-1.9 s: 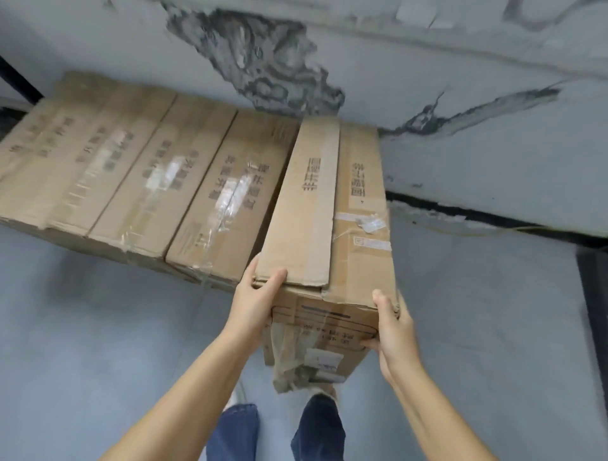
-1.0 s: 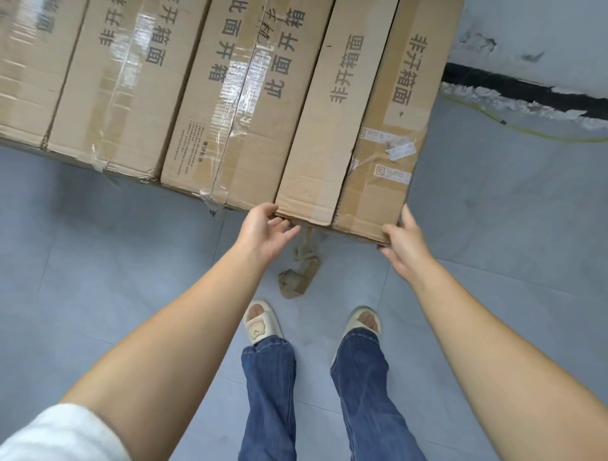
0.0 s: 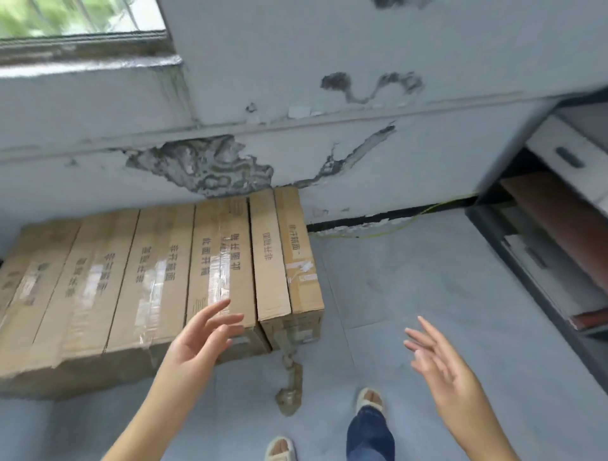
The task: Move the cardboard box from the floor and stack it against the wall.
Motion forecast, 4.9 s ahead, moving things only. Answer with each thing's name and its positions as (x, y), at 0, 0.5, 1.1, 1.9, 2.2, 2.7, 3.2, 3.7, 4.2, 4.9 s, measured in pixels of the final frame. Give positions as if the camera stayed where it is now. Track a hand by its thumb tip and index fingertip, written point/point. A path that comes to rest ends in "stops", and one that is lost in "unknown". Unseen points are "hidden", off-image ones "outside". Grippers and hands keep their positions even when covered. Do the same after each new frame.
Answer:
left hand: (236, 322)/(234, 300) outside/(379, 433) unknown
right hand: (421, 356)/(413, 319) outside unknown

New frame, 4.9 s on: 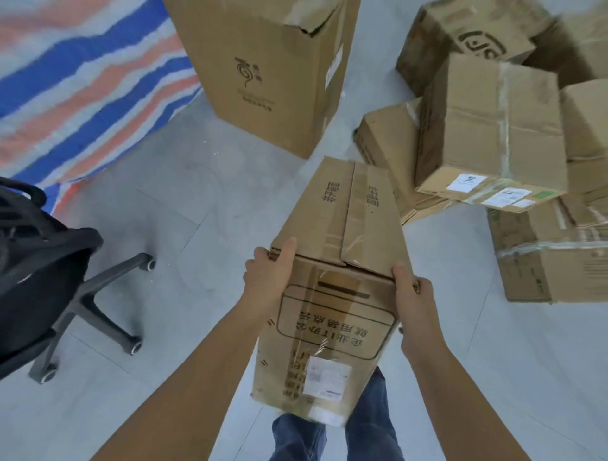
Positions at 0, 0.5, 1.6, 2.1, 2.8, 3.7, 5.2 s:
narrow taped-shut cardboard box: (334, 280) (336, 294) outside hidden hidden hidden hidden
left hand: (295, 235)/(275, 249) (309, 266)/(300, 274) unknown
right hand: (400, 263)/(399, 272) (396, 280)/(393, 286) unknown

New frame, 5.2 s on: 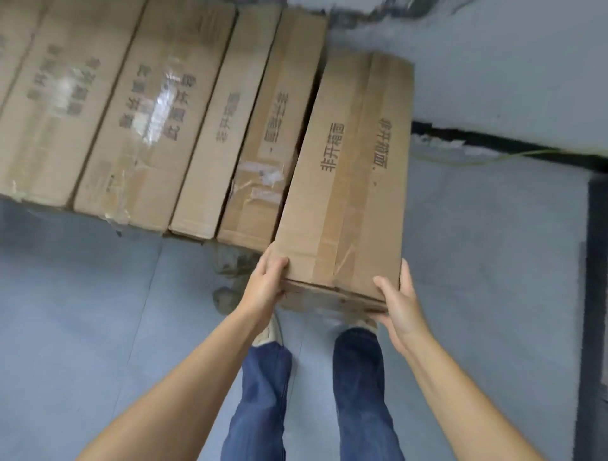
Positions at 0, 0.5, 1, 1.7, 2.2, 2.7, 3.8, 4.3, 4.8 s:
narrow taped-shut cardboard box: (350, 181) (344, 157) (348, 169) (348, 169) (348, 169) (348, 169) hidden hidden hidden
left hand: (284, 259)/(288, 240) (273, 239)/(284, 240) (263, 243)/(263, 243) unknown
right hand: (375, 277)/(397, 254) (363, 254)/(374, 234) (388, 265)/(386, 246) unknown

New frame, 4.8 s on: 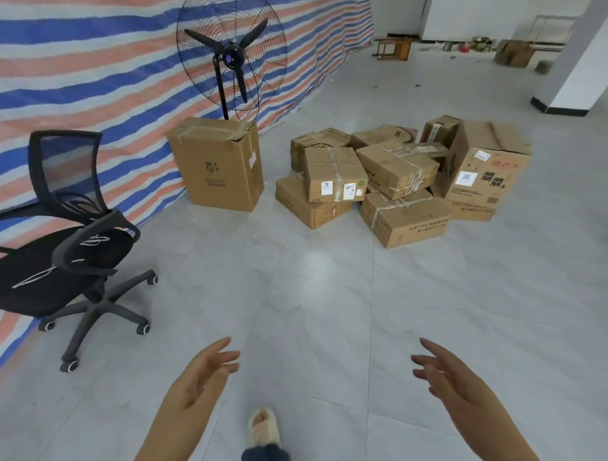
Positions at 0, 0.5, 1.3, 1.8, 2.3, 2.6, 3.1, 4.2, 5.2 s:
large tall cardboard box: (218, 163) (218, 163) (218, 163) (218, 163) (218, 163) (218, 163) (212, 162) (222, 169) (262, 232)
left hand: (228, 363)/(236, 341) (242, 167)/(247, 164) (272, 121)/(275, 116) (229, 95)/(232, 92) (220, 107)/(221, 103) (226, 122)/(223, 128) (229, 140)/(228, 147) (206, 120)/(207, 134) (297, 162)/(303, 175)
right hand: (435, 377)/(414, 342) (357, 198)/(358, 185) (326, 105)/(328, 110) (287, 79)/(291, 88) (267, 87)/(267, 90) (252, 104)/(251, 108) (245, 124)/(244, 125) (230, 104)/(230, 108) (252, 143)/(249, 154)

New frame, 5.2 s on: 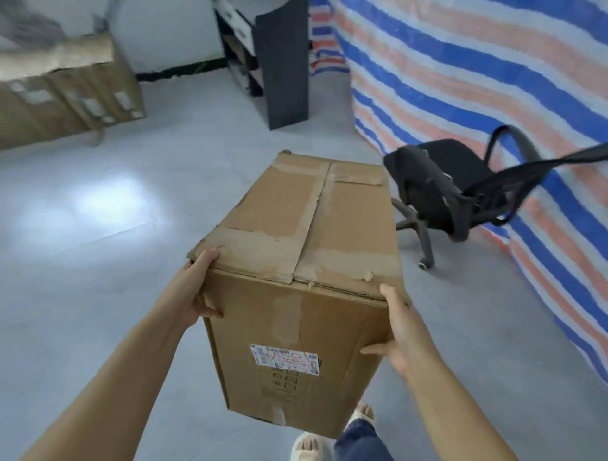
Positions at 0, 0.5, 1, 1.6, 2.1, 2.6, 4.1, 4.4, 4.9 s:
large tall cardboard box: (302, 285) (258, 206) (200, 151) (167, 93) (160, 52) (138, 34) (121, 2) (130, 23) (136, 28)
left hand: (220, 249)/(213, 260) (175, 170)/(175, 183) (116, 119)/(119, 130) (86, 48)/(88, 58) (92, 9)/(94, 19) outside outside (101, 16)/(102, 17) (111, 30)/(113, 36)
right hand: (380, 286)/(381, 288) (324, 156)/(322, 162) (245, 84)/(246, 90) (192, 34)/(196, 44) outside/(180, 4) outside outside (146, 13)/(151, 16) (153, 28)/(160, 30)

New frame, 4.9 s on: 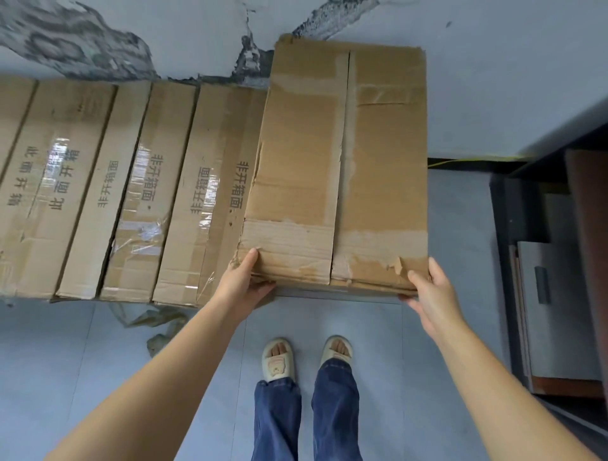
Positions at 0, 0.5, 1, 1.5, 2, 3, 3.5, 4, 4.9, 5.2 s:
large tall cardboard box: (340, 169) (340, 172) (337, 193) (337, 193) hidden hidden hidden hidden hidden hidden
left hand: (259, 252)/(260, 254) (257, 271)/(254, 268) unknown
right hand: (409, 274)/(424, 258) (415, 285)/(428, 265) outside unknown

